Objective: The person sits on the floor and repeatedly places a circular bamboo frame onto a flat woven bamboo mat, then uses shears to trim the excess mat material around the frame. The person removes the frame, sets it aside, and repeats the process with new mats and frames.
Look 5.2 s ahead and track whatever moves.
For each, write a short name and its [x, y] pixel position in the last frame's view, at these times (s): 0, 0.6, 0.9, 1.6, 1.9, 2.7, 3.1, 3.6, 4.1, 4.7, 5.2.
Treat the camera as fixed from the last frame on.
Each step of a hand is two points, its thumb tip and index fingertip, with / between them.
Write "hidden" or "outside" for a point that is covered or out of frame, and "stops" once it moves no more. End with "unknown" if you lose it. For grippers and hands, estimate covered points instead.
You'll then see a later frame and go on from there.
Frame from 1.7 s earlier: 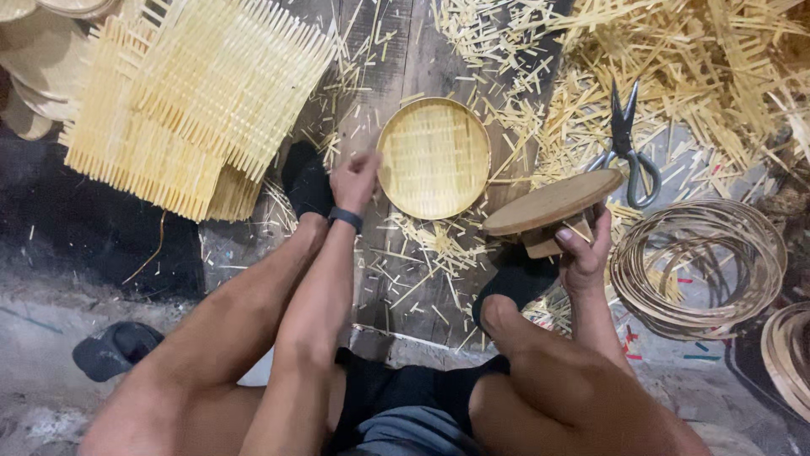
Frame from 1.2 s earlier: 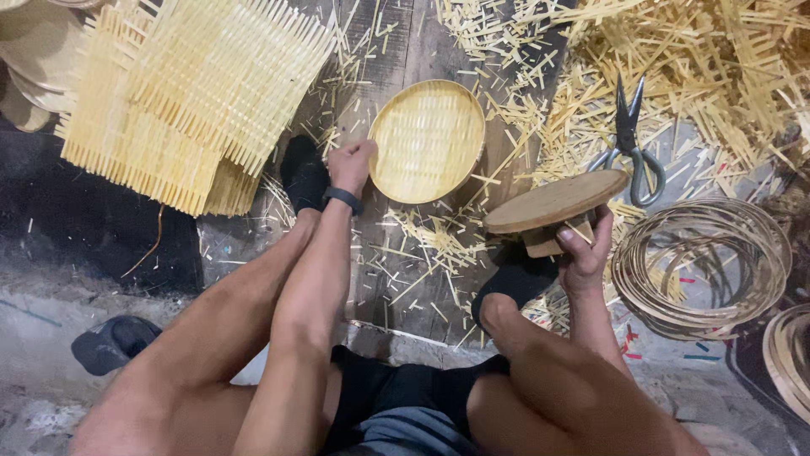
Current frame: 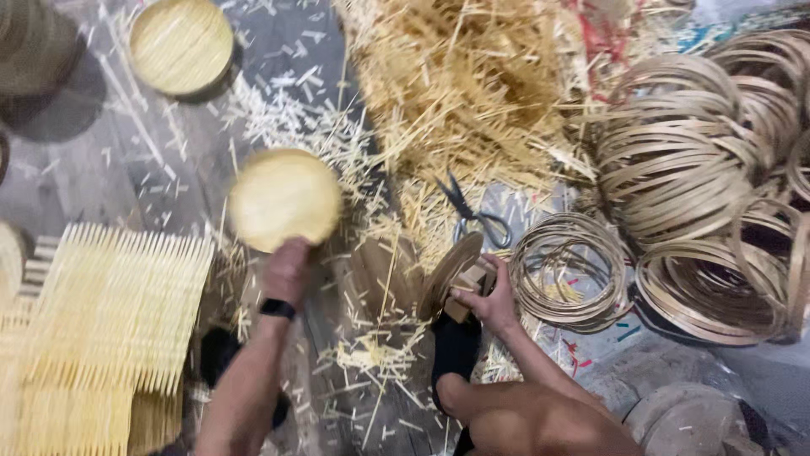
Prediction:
round woven bamboo tray: [285, 200] [204, 217] stops
round wooden mold: [454, 276] [438, 296] [394, 321] [405, 365] [405, 365] hidden hidden hidden hidden hidden hidden
woven bamboo mat: [120, 310] [120, 310] [120, 310] [86, 329] [333, 275] [365, 283] [355, 276] [372, 285] stops
thin bamboo hoop: hidden hidden hidden hidden hidden hidden hidden hidden [576, 231] [403, 282] [371, 281]
left hand: [298, 256]/[304, 243] [352, 259]/[364, 271] [330, 288]/[316, 277] [148, 325]/[152, 321] [345, 349]/[344, 332] [319, 315]/[310, 311] [314, 312]/[306, 303] [295, 300]/[271, 291] [343, 293]/[317, 273] [301, 290]/[321, 308] [279, 317]/[303, 332]
right hand: [456, 294]/[485, 257] [452, 289]/[432, 258] [415, 276]/[410, 272] [431, 276]/[427, 275] [445, 263]/[424, 270] [412, 283]/[416, 274] [415, 273]/[423, 257] [643, 278]/[646, 277] [646, 247]/[655, 250] [504, 252]/[485, 282] [467, 241]/[460, 277]

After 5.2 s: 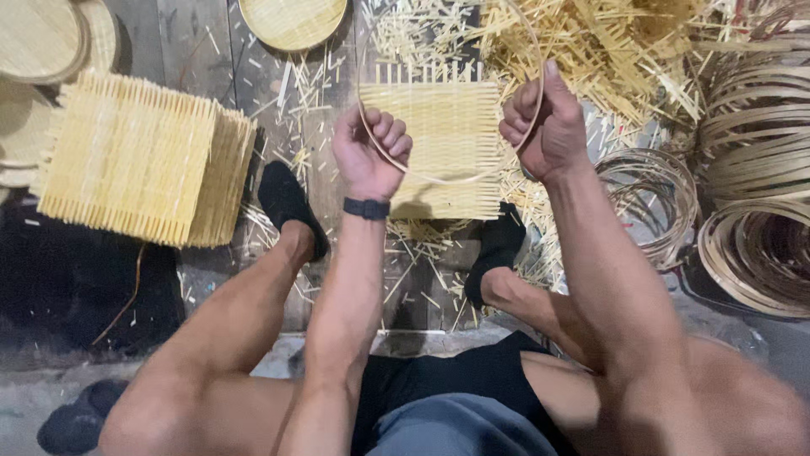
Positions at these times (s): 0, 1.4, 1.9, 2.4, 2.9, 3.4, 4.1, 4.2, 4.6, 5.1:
woven bamboo mat: [428, 147] [428, 147] [428, 147] [428, 147] [428, 147] [428, 147] [432, 132] [433, 128] [420, 137] [418, 150]
thin bamboo hoop: [451, 84] [446, 93] [427, 116] [419, 134] [419, 143] [421, 144] [433, 142] [434, 137] [420, 141] [418, 154]
left hand: [350, 101]/[369, 122] [356, 85]/[360, 91] [349, 88]/[359, 104] [364, 140]/[359, 131] [367, 145]/[357, 138] [368, 151]/[361, 147] [412, 87]/[411, 83] [410, 89]/[410, 88] [407, 84]/[406, 90] [409, 98]/[397, 113]
right hand: [561, 60]/[536, 104] [529, 80]/[508, 103] [502, 96]/[497, 99] [473, 129]/[476, 117] [472, 138]/[478, 133] [474, 137]/[479, 135] [395, 201]/[395, 156] [397, 197]/[396, 153] [421, 84]/[419, 92] [441, 86]/[443, 115]

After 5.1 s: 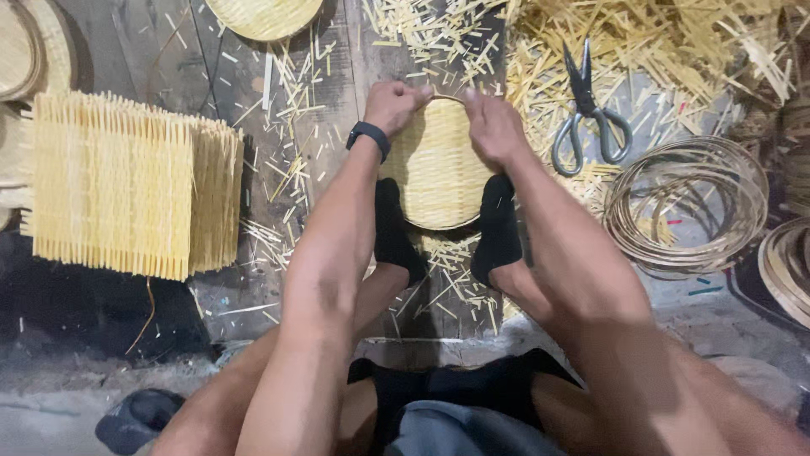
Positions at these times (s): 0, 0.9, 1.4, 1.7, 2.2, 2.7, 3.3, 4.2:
round wooden mold: hidden hidden hidden [471, 147] [442, 177] [464, 177] [451, 167] [465, 185]
woven bamboo mat: [440, 162] [440, 162] [450, 180] [466, 175] [443, 184] [464, 180] [453, 169] [462, 186]
thin bamboo hoop: [440, 162] [441, 161] [450, 175] [447, 178] [443, 182] [464, 178] [451, 170] [461, 185]
large metal shears: [586, 108] [586, 108] [586, 108] [586, 108] [586, 108] [586, 108] [577, 158] [536, 157]
left hand: [432, 90]/[417, 107] [390, 137]/[389, 144] [450, 142]/[436, 108] [463, 191]/[469, 193] [363, 210]/[363, 197] [424, 178]/[407, 157] [475, 194]/[417, 145] [470, 213]/[453, 147]
right hand: [470, 85]/[473, 114] [384, 116]/[417, 111] [595, 137]/[608, 117] [646, 205]/[654, 187] [401, 204]/[451, 133] [447, 194]/[484, 128] [560, 201]/[577, 193] [548, 172]/[571, 163]

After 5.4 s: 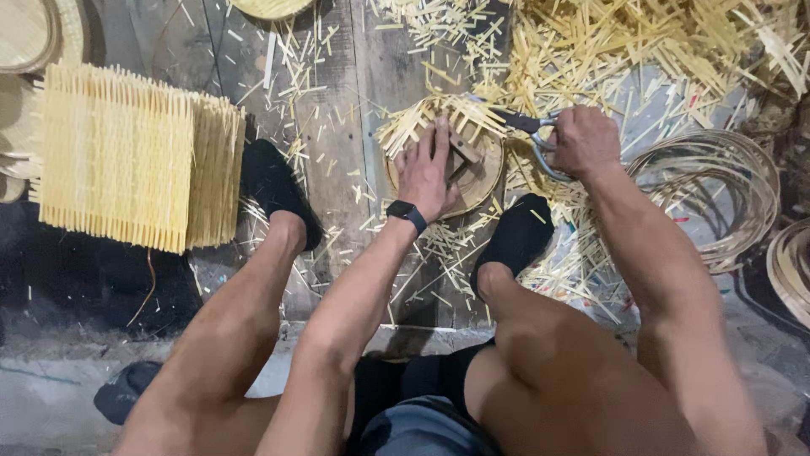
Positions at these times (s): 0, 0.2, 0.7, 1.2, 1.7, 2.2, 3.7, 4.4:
large metal shears: [532, 125] [517, 118] [515, 132] [522, 129] [500, 130] [506, 128] [602, 76] [558, 117]
left hand: [453, 191]/[439, 119] [454, 191]/[450, 120] [458, 186]/[440, 124] [458, 193]/[431, 123] [442, 199]/[470, 134] [463, 196]/[435, 126] [471, 186]/[451, 139] [458, 117]/[458, 114]
right hand: [548, 138]/[567, 126] [536, 137]/[557, 128] [538, 148]/[556, 132] [531, 148]/[562, 127] [521, 138]/[544, 117] [529, 137]/[544, 122] [558, 107]/[593, 108] [500, 156]/[506, 154]

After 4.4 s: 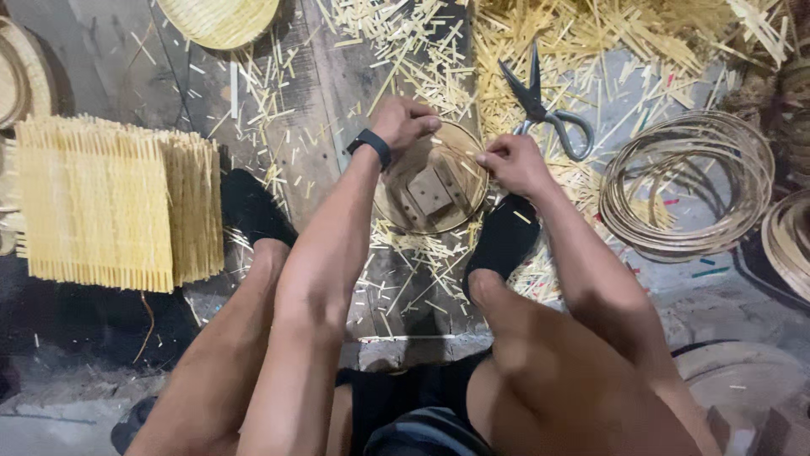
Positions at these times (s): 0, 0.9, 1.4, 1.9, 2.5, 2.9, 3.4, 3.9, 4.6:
round wooden mold: [430, 180] [436, 173] [437, 163] [430, 145] [460, 155] [507, 182] [487, 192] [502, 191] [492, 182]
woven bamboo mat: [430, 176] [436, 172] [437, 163] [417, 125] [421, 128] [383, 149] [370, 56] outside outside
thin bamboo hoop: [430, 176] [436, 172] [437, 163] [417, 125] [421, 128] [383, 149] [370, 56] outside outside
left hand: [435, 120]/[435, 116] [382, 168]/[376, 164] [416, 213]/[418, 209] [383, 189]/[379, 167] [375, 136]/[383, 123] [335, 122]/[314, 113] [367, 139]/[373, 119] [249, 43]/[252, 19] [252, 44]/[239, 7]
right hand: [482, 155]/[488, 153] [486, 162]/[491, 169] [482, 188]/[483, 193] [457, 180]/[492, 138] [484, 163]/[485, 133] [552, 196]/[519, 172] [521, 206]/[503, 175] [541, 198]/[517, 185] [530, 190]/[507, 170]

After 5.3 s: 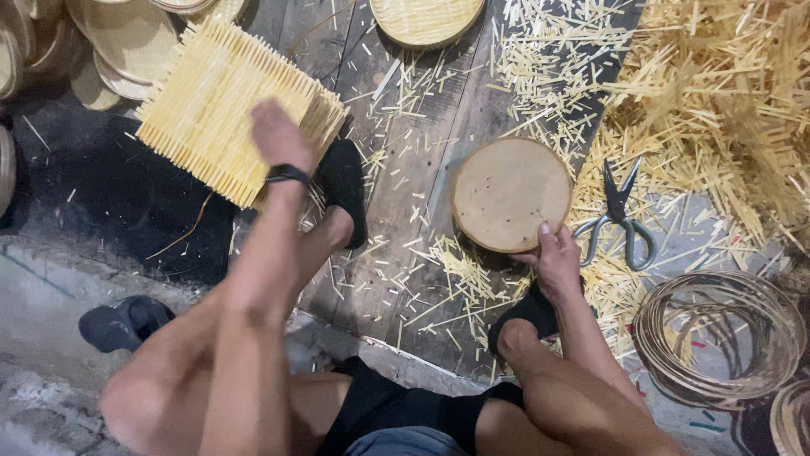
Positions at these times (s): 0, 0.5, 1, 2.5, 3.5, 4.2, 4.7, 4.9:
woven bamboo mat: [225, 111] [222, 86] [213, 62] [517, 210] stops
thin bamboo hoop: hidden hidden hidden hidden outside [588, 269] [570, 231] [547, 221]
left hand: [308, 131]/[272, 98] [267, 121]/[260, 111] [266, 105]/[264, 87] [430, 173]/[408, 150] [471, 184]/[463, 163] [510, 182]/[506, 214] [479, 167]/[490, 189] [461, 163]/[468, 183]
right hand: [544, 225]/[537, 219] [574, 230]/[556, 229] [587, 235]/[566, 236] outside outside [720, 250]/[682, 276] [710, 218]/[663, 222] [673, 211]/[631, 216]

